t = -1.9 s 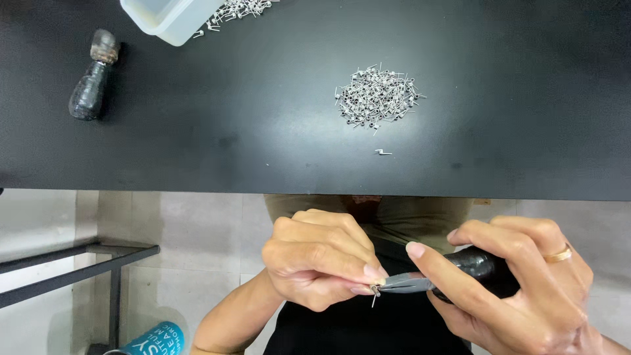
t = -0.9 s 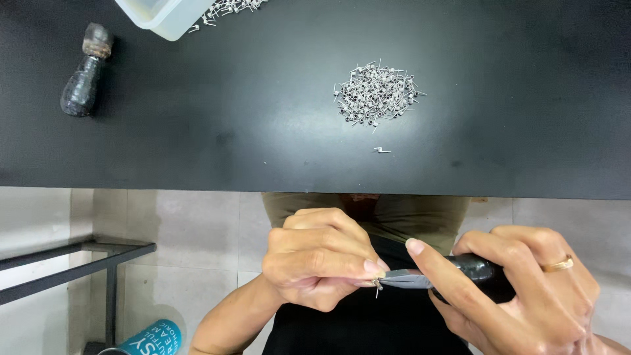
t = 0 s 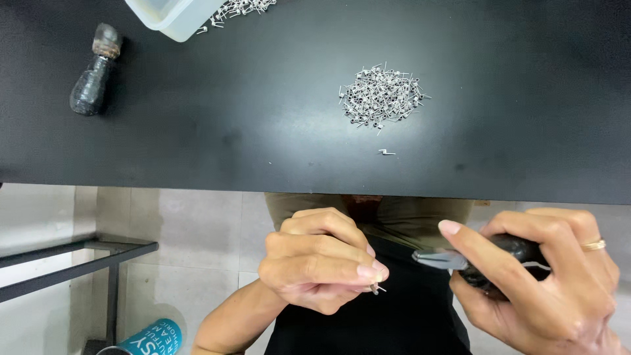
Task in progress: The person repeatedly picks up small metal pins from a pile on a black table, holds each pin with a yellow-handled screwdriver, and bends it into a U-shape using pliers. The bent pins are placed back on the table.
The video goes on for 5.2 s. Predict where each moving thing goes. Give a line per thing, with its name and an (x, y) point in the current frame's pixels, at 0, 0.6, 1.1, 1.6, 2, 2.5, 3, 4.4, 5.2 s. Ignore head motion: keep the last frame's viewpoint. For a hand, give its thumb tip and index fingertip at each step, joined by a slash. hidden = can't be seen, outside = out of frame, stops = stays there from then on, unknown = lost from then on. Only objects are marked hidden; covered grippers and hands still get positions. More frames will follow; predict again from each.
pliers with black taped handles: (488, 262) (461, 277) (461, 280) (463, 280) (465, 278) (462, 278) (469, 280) (446, 249) (390, 262)
small metal pin: (377, 288) (377, 292) (378, 302) (378, 293) (382, 290) (384, 288) (381, 288) (390, 215) (388, 203)
left hand: (378, 270)/(374, 272) (370, 276)/(371, 277) (377, 291)/(376, 288) (381, 285)/(376, 280) (384, 276)/(380, 277) (385, 273)/(383, 274) (386, 277)/(379, 274) (373, 226)/(388, 214) (368, 212)/(387, 201)
right hand: (469, 239)/(450, 227) (432, 259)/(417, 255) (444, 264)/(413, 262) (456, 262)/(418, 258) (475, 263)/(421, 252) (463, 263)/(420, 254) (463, 267)/(425, 255) (425, 255)/(411, 239) (385, 259)/(360, 254)

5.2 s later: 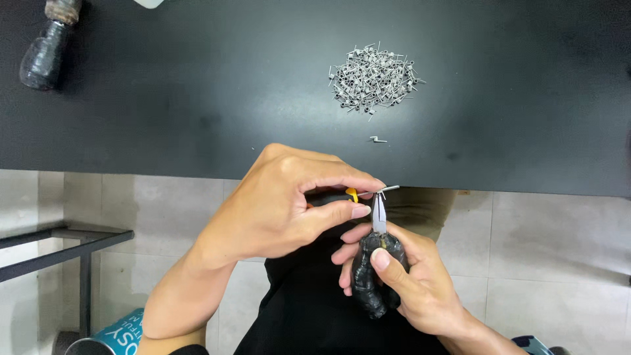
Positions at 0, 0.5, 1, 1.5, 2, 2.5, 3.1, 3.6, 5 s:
pliers with black taped handles: (380, 254) (390, 264) (383, 257) (387, 263) (387, 257) (394, 272) (396, 270) (442, 231) (544, 190)
yellow and black screwdriver: (347, 195) (342, 201) (348, 200) (345, 202) (345, 206) (345, 206) (345, 209) (362, 225) (282, 131)
small metal pin: (380, 193) (373, 200) (380, 199) (376, 196) (374, 206) (375, 206) (375, 211) (397, 229) (308, 143)
left hand: (359, 202)/(378, 191) (359, 211)/(373, 198) (362, 208)/(378, 197) (360, 210)/(374, 194) (362, 217)/(375, 202) (363, 217)/(374, 202) (364, 221)/(376, 208) (380, 239)/(402, 228) (324, 174)/(293, 114)
right hand: (375, 252)/(348, 246) (385, 268)/(359, 255) (378, 257)/(353, 248) (379, 266)/(357, 253) (381, 257)/(359, 252) (387, 276)/(363, 263) (389, 270)/(366, 261) (416, 240)/(414, 213) (557, 191)/(528, 162)

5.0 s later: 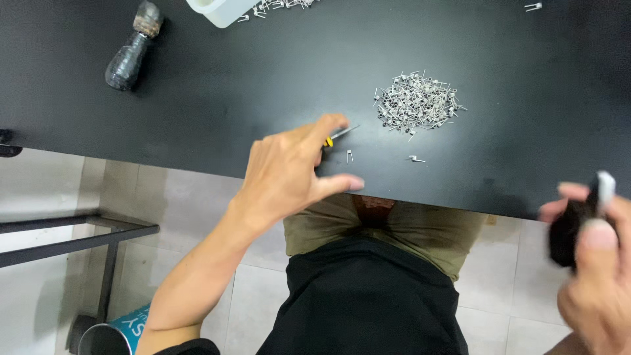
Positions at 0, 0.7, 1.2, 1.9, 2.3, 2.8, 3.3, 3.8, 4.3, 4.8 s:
pliers with black taped handles: (586, 222) (579, 183) (579, 183) (579, 183) (564, 176) (478, 224) (474, 227) (485, 243) stops
yellow and black screwdriver: (327, 143) (367, 173) (392, 207) (410, 236) (406, 220) (406, 199) (407, 201) (404, 205) (404, 216) (402, 214)
small metal pin: (416, 159) (416, 157) (426, 185) (442, 232) (439, 214) (436, 177) (436, 180) (436, 189) (436, 208) (433, 206)
left hand: (362, 186)/(340, 128) (377, 183)/(392, 161) (405, 220)/(418, 204) (425, 247)/(452, 230) (417, 227)/(444, 206) (419, 207)/(439, 168) (419, 212)/(439, 172) (417, 213)/(438, 176) (413, 225)/(436, 204) (410, 222)/(430, 200)
right hand: (599, 224)/(568, 194) (426, 159)/(428, 148) (465, 186)/(468, 191) (438, 231)/(446, 225) (563, 211)/(568, 153) (469, 209)/(478, 180) (469, 209)/(473, 181) (478, 229)/(484, 205) (488, 218)/(478, 201) (482, 230)/(473, 205)

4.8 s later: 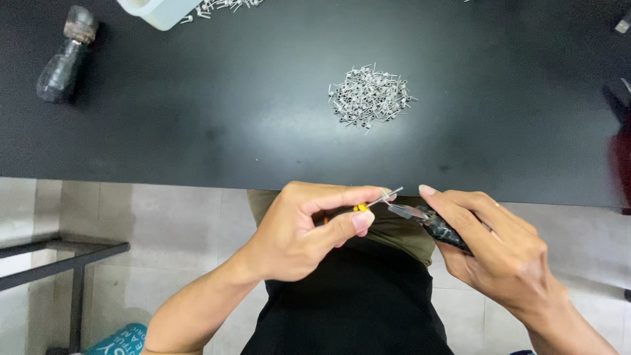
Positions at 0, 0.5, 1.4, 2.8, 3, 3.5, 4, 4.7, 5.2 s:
pliers with black taped handles: (439, 226) (437, 227) (437, 225) (471, 260) (465, 275) (449, 271) (448, 267) (472, 256) (453, 275)
yellow and black screwdriver: (358, 209) (355, 209) (354, 201) (348, 246) (354, 269) hidden hidden hidden hidden
small metal pin: (385, 198) (381, 199) (372, 200) (357, 248) (359, 273) (366, 279) (368, 275) (363, 279) (369, 285)
left hand: (365, 216)/(384, 192) (361, 215)/(381, 196) (362, 204)/(366, 207) (356, 252)/(356, 236) (363, 269)/(359, 259) (367, 268)/(367, 266) (365, 256)/(367, 264) (364, 264)/(361, 264) (365, 271)/(364, 272)
right hand: (438, 216)/(426, 193) (437, 217)/(423, 194) (451, 223)/(422, 198) (437, 238)/(440, 226) (435, 255)/(424, 247) (432, 262)/(407, 244) (433, 266)/(403, 242) (454, 238)/(433, 224) (428, 262)/(407, 253)

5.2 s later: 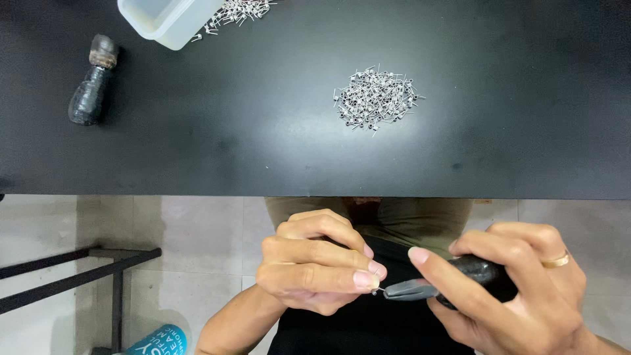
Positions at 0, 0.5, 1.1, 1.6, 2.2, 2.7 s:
left hand: (372, 275)/(371, 277) (365, 268)/(364, 280) (376, 294)/(368, 286) (377, 276)/(372, 275) stops
right hand: (440, 265)/(418, 256) (439, 283)/(413, 253) (436, 268)/(403, 258) (457, 256)/(415, 251) (449, 266)/(417, 255) (447, 266)/(422, 255)

